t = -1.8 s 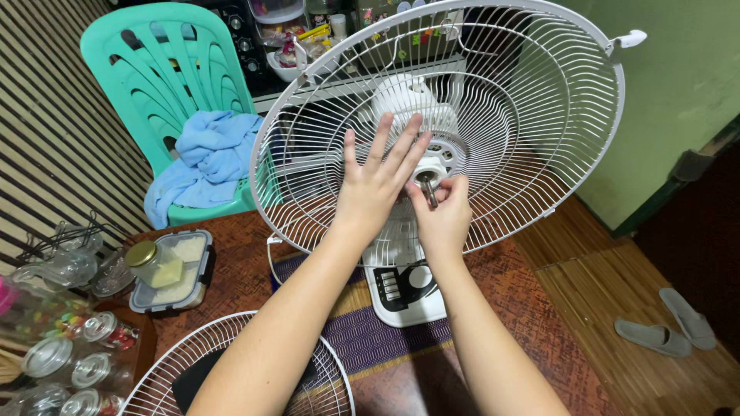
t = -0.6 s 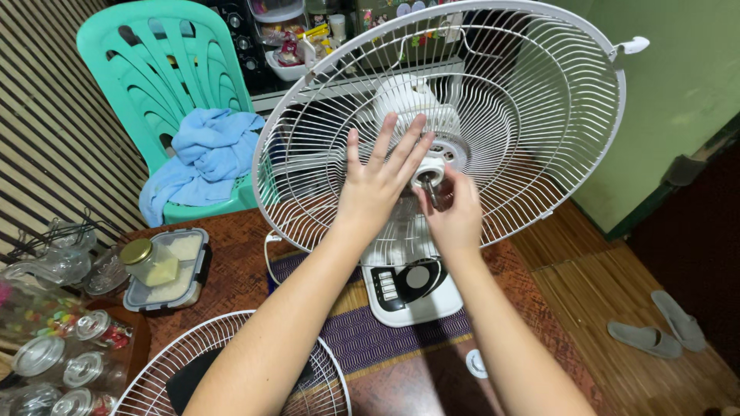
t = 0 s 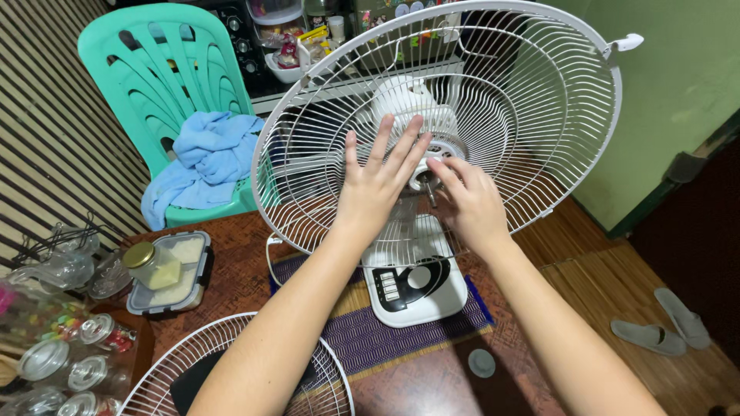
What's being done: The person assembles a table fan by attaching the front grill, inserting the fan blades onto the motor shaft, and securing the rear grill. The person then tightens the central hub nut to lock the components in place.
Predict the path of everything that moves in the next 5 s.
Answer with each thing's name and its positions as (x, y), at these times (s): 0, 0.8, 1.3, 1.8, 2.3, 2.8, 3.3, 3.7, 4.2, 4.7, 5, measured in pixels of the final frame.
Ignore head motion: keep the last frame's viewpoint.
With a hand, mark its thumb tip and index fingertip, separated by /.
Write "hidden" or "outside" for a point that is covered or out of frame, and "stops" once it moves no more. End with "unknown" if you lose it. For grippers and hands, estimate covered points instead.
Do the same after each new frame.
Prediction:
right hand: (440, 196)/(437, 163) (429, 193)/(433, 158) (437, 203)/(441, 174) (396, 213)/(410, 212) (420, 192)/(439, 159) (433, 197)/(450, 178) (410, 188)/(438, 182) (438, 195)/(428, 157) (409, 182)/(434, 190) (437, 194)/(433, 159) (408, 184)/(442, 175)

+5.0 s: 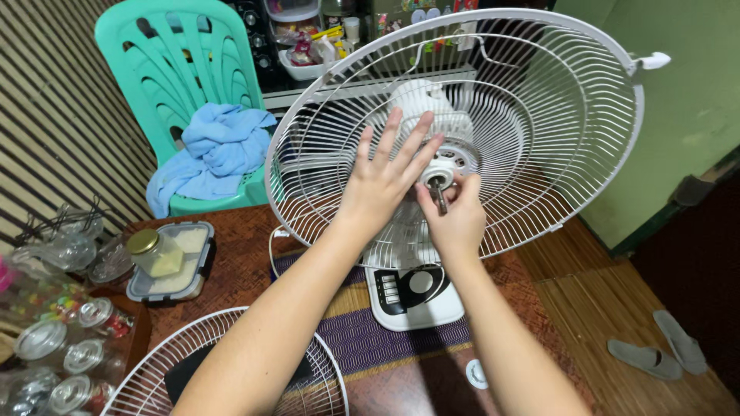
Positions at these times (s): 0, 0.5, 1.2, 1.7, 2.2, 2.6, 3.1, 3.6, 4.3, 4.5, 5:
white plastic lock nut: (437, 174) (439, 178) (439, 173) (438, 180) (426, 178) (428, 176) (427, 172) (426, 175) (417, 168) (419, 169) (407, 178)
white rear fan grill with clips: (451, 141) (455, 144) (454, 141) (453, 141) (461, 146) (467, 142) (458, 147) stops
left hand: (410, 171)/(441, 132) (403, 167)/(445, 135) (420, 179)/(443, 133) (414, 166)/(441, 133) (407, 160)/(438, 130) (412, 161)/(437, 126) (406, 64)/(392, 49) (391, 49)/(392, 54) (392, 52)/(393, 59) stops
right hand: (418, 188)/(452, 181) (452, 193)/(437, 161) (428, 189)/(438, 166) (416, 188)/(442, 170) (414, 182)/(446, 171) (417, 177)/(454, 177) (417, 176)/(450, 174) (420, 170)/(450, 175) (423, 162)/(445, 173) (423, 170)/(450, 171) (417, 191)/(442, 162)

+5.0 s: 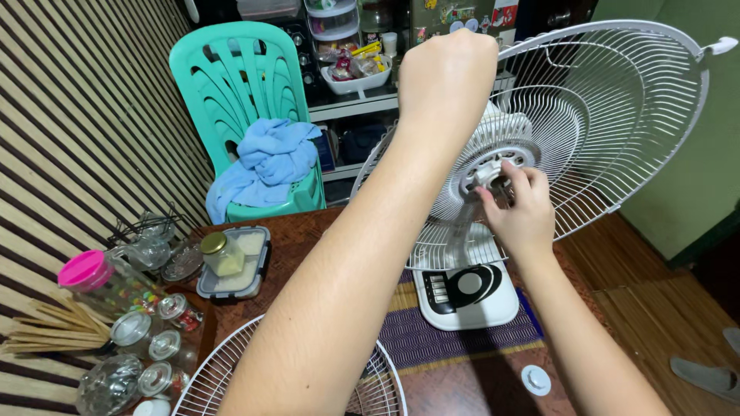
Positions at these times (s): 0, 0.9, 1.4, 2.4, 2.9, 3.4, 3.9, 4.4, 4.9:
black fan blade: (360, 361) (360, 361) (360, 361) (360, 361) outside outside outside (566, 280) (563, 244)
white rear fan grill with clips: (518, 147) (513, 144) (516, 148) (486, 130) stops
left hand: (466, 60)/(468, 66) (471, 57)/(471, 63) (473, 56)/(473, 61) (420, 135)/(395, 97) outside outside/(243, 412) outside (574, 319)/(545, 268) (399, 194)/(407, 187)
right hand: (480, 191)/(506, 161) (473, 182)/(508, 166) (477, 183)/(507, 168) (536, 227)/(520, 224) (324, 402)/(326, 385) outside/(308, 400) outside/(333, 408) (560, 272)/(567, 251) (573, 249)/(577, 233)

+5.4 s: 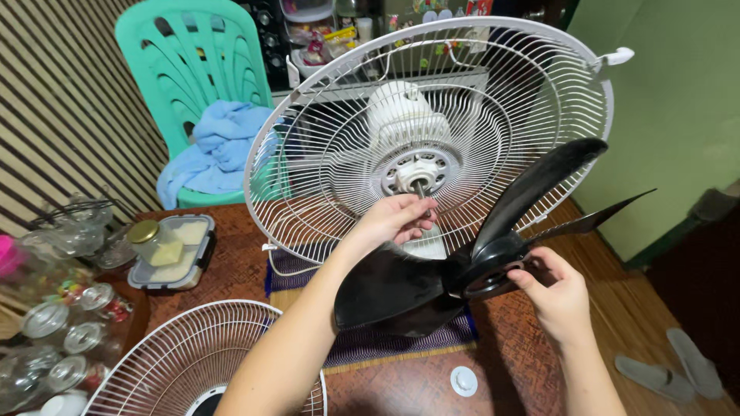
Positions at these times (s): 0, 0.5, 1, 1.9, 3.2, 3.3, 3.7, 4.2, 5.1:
black fan blade: (491, 268) (461, 254) (430, 222) (433, 217) (446, 233) (438, 232) (448, 228) (443, 225) (437, 218)
left hand: (423, 203)/(433, 209) (333, 249)/(348, 232) (420, 282)/(382, 234) (427, 226)/(377, 212) (437, 256)/(410, 222) (436, 255)/(405, 222) (440, 246)/(399, 216) (431, 242)/(388, 222) (425, 235)/(387, 212)
right hand: (513, 272)/(520, 258) (489, 260)/(499, 249) (455, 231)/(466, 214) (447, 219)/(461, 197) (519, 182)/(499, 186) (527, 214)/(511, 214) (453, 247)/(475, 227) (446, 232)/(474, 210) (444, 219)/(471, 197)

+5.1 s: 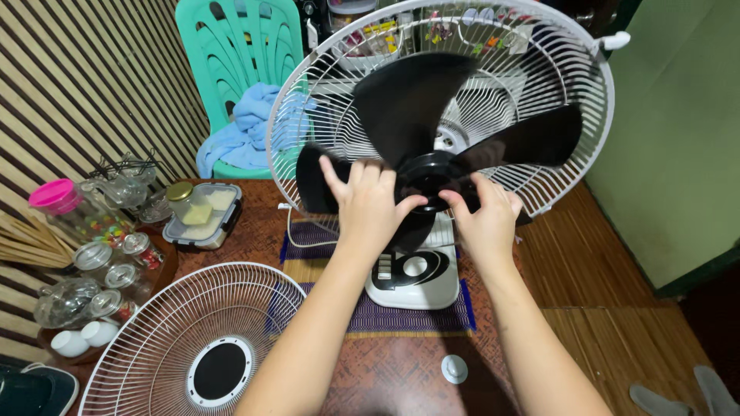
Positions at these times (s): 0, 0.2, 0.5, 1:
white rear fan grill with clips: (442, 116) (442, 116) (442, 116) (457, 122)
left hand: (422, 204)/(390, 178) (421, 202)/(389, 175) (297, 116)/(272, 100) (338, 82)/(333, 47)
right hand: (444, 193)/(473, 176) (442, 194)/(473, 177) (438, 189)/(470, 176) (417, 188)/(470, 170)

